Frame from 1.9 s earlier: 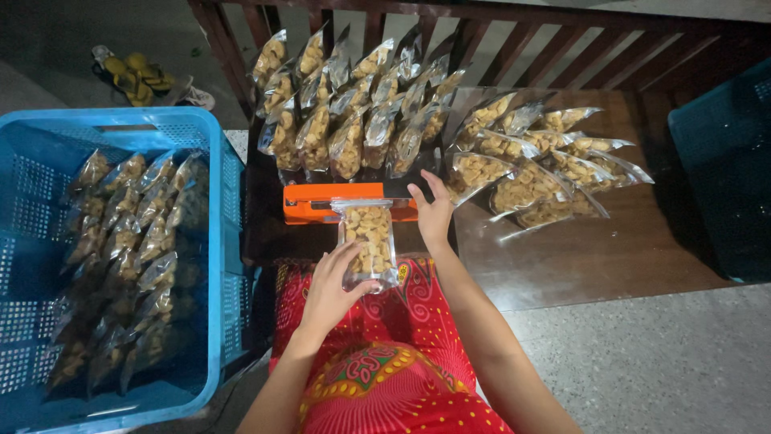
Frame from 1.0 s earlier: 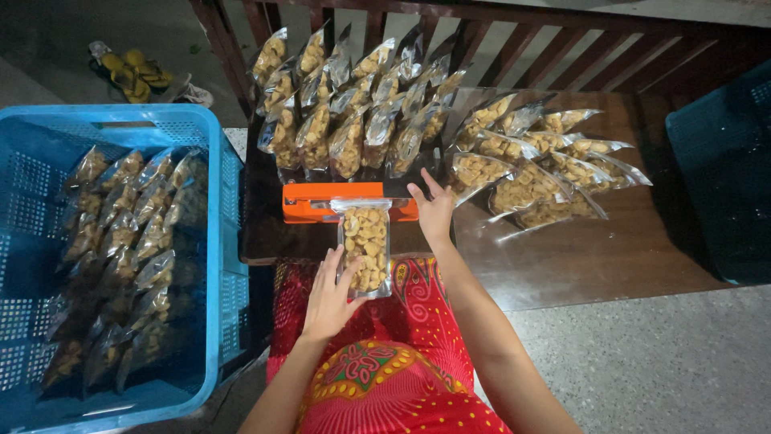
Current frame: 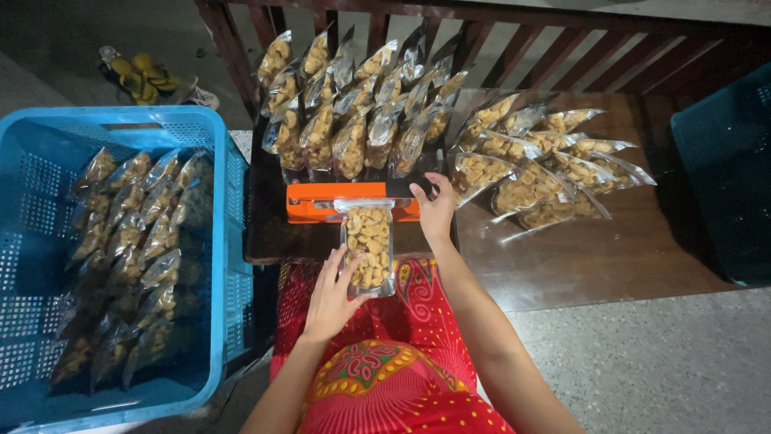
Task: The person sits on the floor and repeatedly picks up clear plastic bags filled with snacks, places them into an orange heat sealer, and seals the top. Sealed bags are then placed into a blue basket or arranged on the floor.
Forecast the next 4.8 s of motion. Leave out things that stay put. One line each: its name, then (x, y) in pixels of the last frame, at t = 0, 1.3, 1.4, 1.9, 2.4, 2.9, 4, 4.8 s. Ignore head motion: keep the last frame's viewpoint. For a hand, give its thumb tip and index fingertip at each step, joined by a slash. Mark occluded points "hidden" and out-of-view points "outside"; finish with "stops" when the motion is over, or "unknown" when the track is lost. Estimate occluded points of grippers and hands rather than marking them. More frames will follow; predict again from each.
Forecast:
clear plastic snack bag: (367, 246) (367, 244) (369, 242) (369, 241) (363, 259) (293, 265) (224, 258) (204, 272)
left hand: (368, 296)/(359, 256) (369, 296)/(364, 255) (369, 295)/(363, 254) (365, 294)/(357, 253) (352, 315)/(336, 272) (276, 296)/(251, 270) (246, 260)/(249, 255) (239, 264)/(230, 270)
right hand: (413, 186)/(426, 175) (417, 182)/(423, 178) (416, 190)/(428, 173) (379, 252)/(376, 243) (371, 275)/(372, 257) (299, 299)/(296, 254) (179, 263)/(167, 267) (169, 269)/(141, 268)

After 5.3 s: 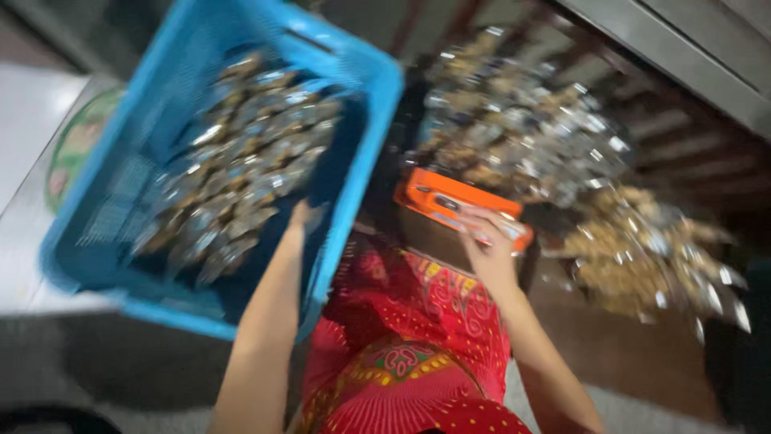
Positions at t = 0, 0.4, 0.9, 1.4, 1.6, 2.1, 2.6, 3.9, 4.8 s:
clear plastic snack bag: (634, 303) (634, 303) (634, 303) (630, 317) (610, 364) (514, 291) (444, 265) (446, 254) (443, 254)
left hand: (330, 202)/(314, 194) (346, 185)/(353, 175) (595, 285)/(607, 268) (687, 339)/(710, 321) (696, 360)/(714, 334) (608, 344)/(606, 290) (497, 280)/(480, 250) (496, 276)/(476, 243) (497, 275)/(474, 243)
right hand: (461, 228)/(458, 217) (648, 321)/(652, 312) (735, 364)/outside (751, 392)/(767, 386) (736, 424)/(761, 418) (663, 333)/(666, 326) (513, 288)/(508, 274) (571, 233)/(564, 232) (568, 234)/(561, 240)

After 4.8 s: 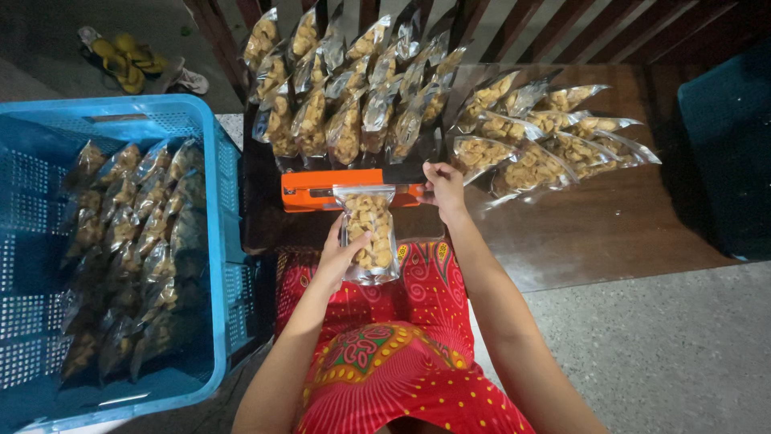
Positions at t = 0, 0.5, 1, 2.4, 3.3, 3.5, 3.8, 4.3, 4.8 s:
right hand: (426, 165)/(426, 173) (427, 164)/(426, 172) (426, 164)/(424, 170) (415, 191)/(414, 167) stops

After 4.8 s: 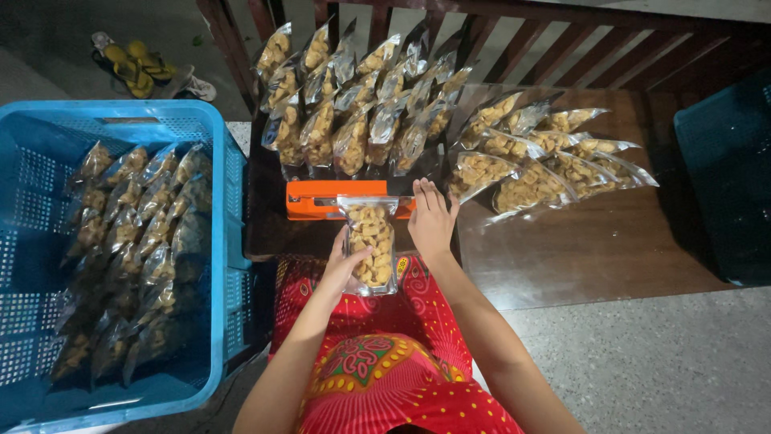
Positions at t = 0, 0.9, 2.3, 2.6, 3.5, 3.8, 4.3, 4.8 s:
clear plastic snack bag: (370, 244) (369, 243) (372, 240) (371, 239) (321, 262) (245, 280) (162, 296) (213, 286)
left hand: (370, 251)/(350, 226) (369, 253)/(355, 230) (367, 247)/(358, 230) (363, 246)/(358, 227) (318, 293)/(297, 253) (231, 327)/(206, 272) (169, 322)/(117, 310) (246, 280)/(249, 279)

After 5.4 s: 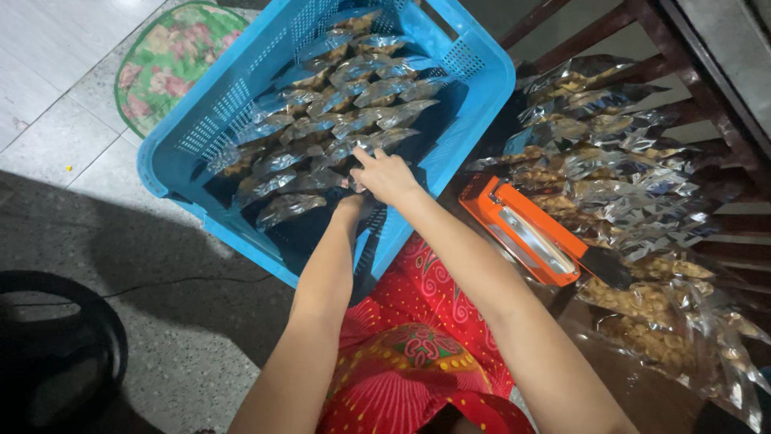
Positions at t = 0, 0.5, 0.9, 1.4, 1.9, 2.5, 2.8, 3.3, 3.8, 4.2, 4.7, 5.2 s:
clear plastic snack bag: (355, 178) (350, 176) (361, 164) (361, 164) hidden hidden hidden hidden hidden hidden hidden hidden
clear plastic snack bag: (657, 340) (657, 340) (657, 340) (657, 340) (648, 372) (522, 326) (482, 291) (488, 266) stops
left hand: (376, 195)/(373, 191) (373, 196)/(370, 193) (372, 184)/(368, 179) (382, 188)/(379, 180) (550, 250)/(547, 241) (604, 409)/(611, 359) (558, 343)/(546, 323) (558, 301)/(547, 298) (564, 297)/(557, 296) (564, 297)/(555, 293) (564, 299)/(556, 290) (562, 298)/(548, 288)
right hand: (368, 183)/(359, 176) (362, 186)/(350, 173) (486, 233)/(490, 213) (730, 410)/(767, 399) outside (678, 398)/(678, 391) (598, 330)/(587, 320) (656, 295)/(647, 287) (630, 289)/(618, 289) (621, 288)/(611, 292) stops

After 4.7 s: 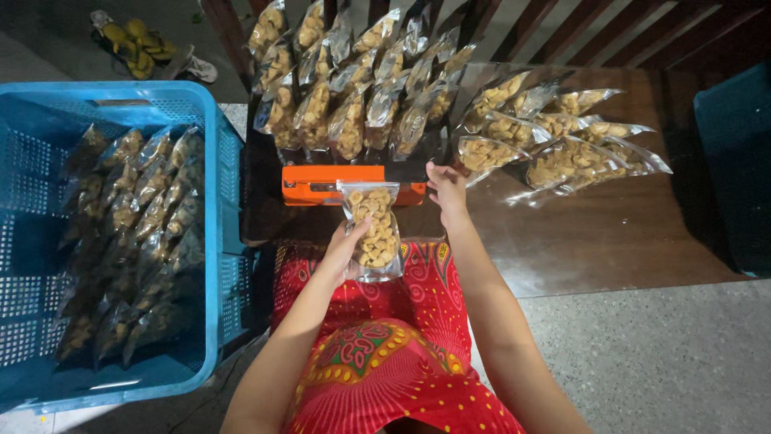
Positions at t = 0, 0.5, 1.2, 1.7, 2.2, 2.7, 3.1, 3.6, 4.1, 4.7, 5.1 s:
left hand: (368, 219)/(372, 214) (367, 219)/(370, 217) (367, 220)/(369, 218) (366, 219)/(369, 217) (368, 220)/(366, 218) (382, 240)/(351, 210) stops
right hand: (429, 165)/(430, 173) (429, 164)/(430, 173) (429, 165)/(430, 173) (429, 166)/(429, 172) (427, 165)/(431, 166) (423, 183)/(414, 166) (418, 189)/(416, 166) stops

